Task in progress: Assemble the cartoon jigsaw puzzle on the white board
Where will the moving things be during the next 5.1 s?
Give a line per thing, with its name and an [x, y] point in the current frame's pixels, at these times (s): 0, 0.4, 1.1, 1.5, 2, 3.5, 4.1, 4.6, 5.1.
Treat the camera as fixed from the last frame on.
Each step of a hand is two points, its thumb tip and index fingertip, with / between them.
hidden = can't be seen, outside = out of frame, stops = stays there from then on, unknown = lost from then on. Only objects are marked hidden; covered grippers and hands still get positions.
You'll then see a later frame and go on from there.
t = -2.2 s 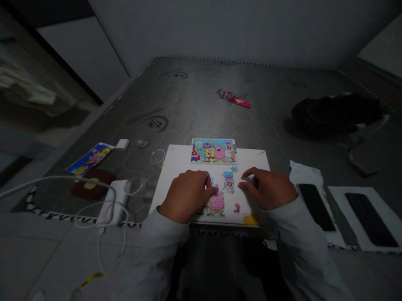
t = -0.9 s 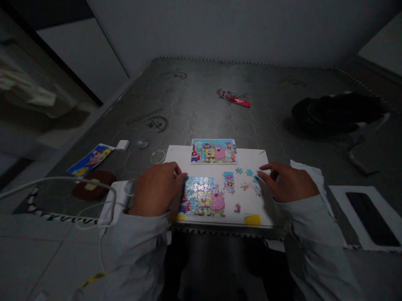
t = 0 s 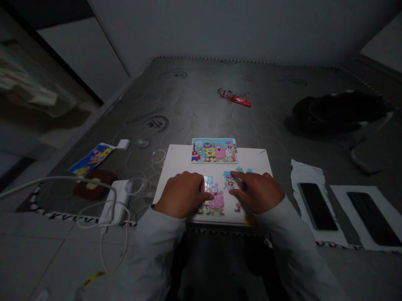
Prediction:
left hand: [211, 197]/[199, 193] [208, 195]/[198, 192] [210, 194]/[198, 191] [210, 194]/[198, 192] [210, 194]/[198, 191] [221, 196]/[213, 193] [221, 196]/[213, 193] [222, 191]/[213, 192] [218, 187]/[210, 188]
right hand: [233, 190]/[232, 174] [233, 192]/[231, 176] [233, 192]/[231, 176] [232, 192]/[232, 177] [232, 194]/[231, 178] [230, 194]/[235, 178] [230, 194]/[233, 177] [229, 195]/[232, 177] [237, 182]/[239, 177]

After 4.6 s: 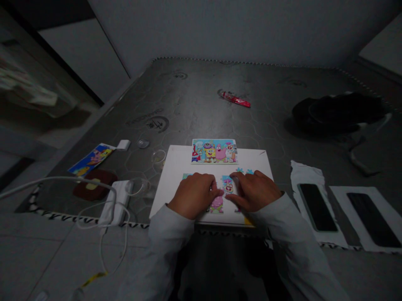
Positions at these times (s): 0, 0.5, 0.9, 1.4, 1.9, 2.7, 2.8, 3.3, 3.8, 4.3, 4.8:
white puzzle piece: hidden hidden hidden hidden [256, 190] [253, 189] [251, 190] [228, 198] stops
left hand: [222, 192]/[213, 192] [218, 188]/[211, 189] [200, 179]/[191, 182] [213, 186]/[203, 187] [211, 187]/[202, 189] [212, 186]/[202, 188] [213, 186]/[203, 187] [219, 191]/[211, 190] stops
right hand: [229, 196]/[232, 178] [238, 183]/[239, 177] [251, 195]/[255, 192] [242, 211]/[239, 203] [268, 186]/[270, 182] [256, 189]/[260, 191] [253, 190]/[259, 193] [230, 197]/[234, 202] [230, 196]/[234, 201] [262, 186]/[267, 188] [247, 189]/[247, 185]

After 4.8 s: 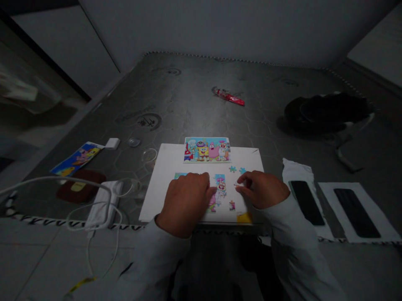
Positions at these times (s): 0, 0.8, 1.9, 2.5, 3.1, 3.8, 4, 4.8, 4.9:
white puzzle piece with orange mark: [238, 186] [238, 191] [222, 195] hidden hidden hidden hidden hidden hidden
left hand: [213, 188]/[204, 188] [214, 188]/[205, 187] [216, 192]/[209, 190] [220, 196]/[212, 193] stops
right hand: [240, 187]/[240, 183] [240, 194]/[238, 190] [230, 198]/[227, 196] [250, 191]/[251, 188] [234, 208]/[233, 200] [229, 211]/[227, 203] [229, 211]/[228, 204] [259, 195]/[260, 188] [255, 195]/[257, 189]

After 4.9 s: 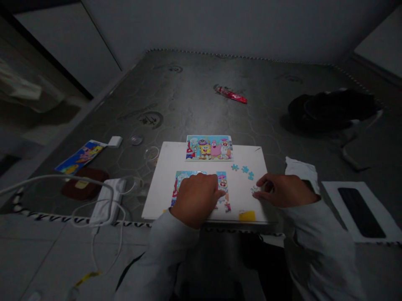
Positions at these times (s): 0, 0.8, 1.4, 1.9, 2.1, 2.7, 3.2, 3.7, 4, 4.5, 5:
white and green puzzle piece: [254, 190] [219, 208] stops
left hand: [223, 192]/[214, 192] [213, 190]/[207, 189] [215, 192]/[208, 189] [217, 196]/[208, 191] [217, 197]/[208, 190] [218, 198]/[209, 193] [220, 201]/[211, 196] [220, 201]/[211, 196] [220, 200]/[211, 194] [208, 185]/[199, 184] [200, 181]/[192, 182]
right hand: [258, 194]/[259, 188] [226, 206]/[222, 207] [226, 204]/[227, 206] [224, 203]/[228, 205] [223, 203]/[229, 205] [232, 209]/[235, 204] [233, 208]/[231, 202] [229, 202]/[229, 197] [230, 199]/[230, 198] [258, 180]/[263, 175] [245, 172]/[247, 165]

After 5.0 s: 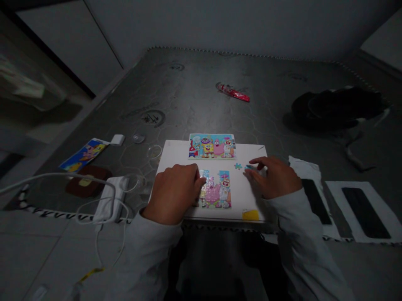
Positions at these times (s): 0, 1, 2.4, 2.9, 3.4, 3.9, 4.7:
light blue puzzle piece with flower print: [238, 166] [230, 173] [214, 175] [214, 174] [208, 174] stops
left hand: [203, 179]/[195, 181] [202, 176]/[194, 177] [211, 170]/[209, 172] [209, 171]/[209, 172] [202, 168]/[202, 166] [204, 173]/[203, 170] [212, 181]/[205, 177]
right hand: [248, 170]/[250, 164] [232, 174]/[230, 173] [221, 186]/[218, 178] [220, 185]/[217, 178] [220, 182]/[214, 174] [219, 182]/[213, 169] [218, 174]/[215, 172]

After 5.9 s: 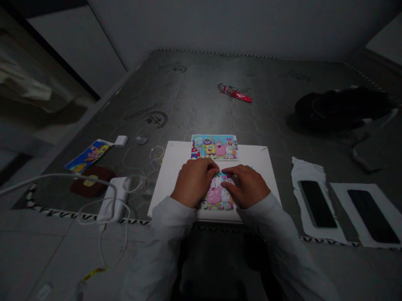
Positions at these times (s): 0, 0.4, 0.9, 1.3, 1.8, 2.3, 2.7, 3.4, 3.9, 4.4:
light blue puzzle piece with tan back: hidden hidden hidden hidden hidden hidden hidden [256, 179] [251, 179] [242, 187]
left hand: [216, 171]/[218, 171] [214, 169]/[216, 166] [214, 172]/[218, 170] [216, 172]/[220, 171] [217, 177]/[219, 178] [217, 179]/[218, 179] [206, 170]/[207, 169] stops
right hand: [223, 183]/[222, 173] [223, 183]/[222, 172] [223, 184]/[223, 170] [224, 184]/[223, 172] [227, 181]/[223, 174] [227, 181]/[222, 174] [250, 172]/[250, 164] [257, 182]/[260, 178] [254, 183]/[255, 178] [250, 179]/[246, 173]

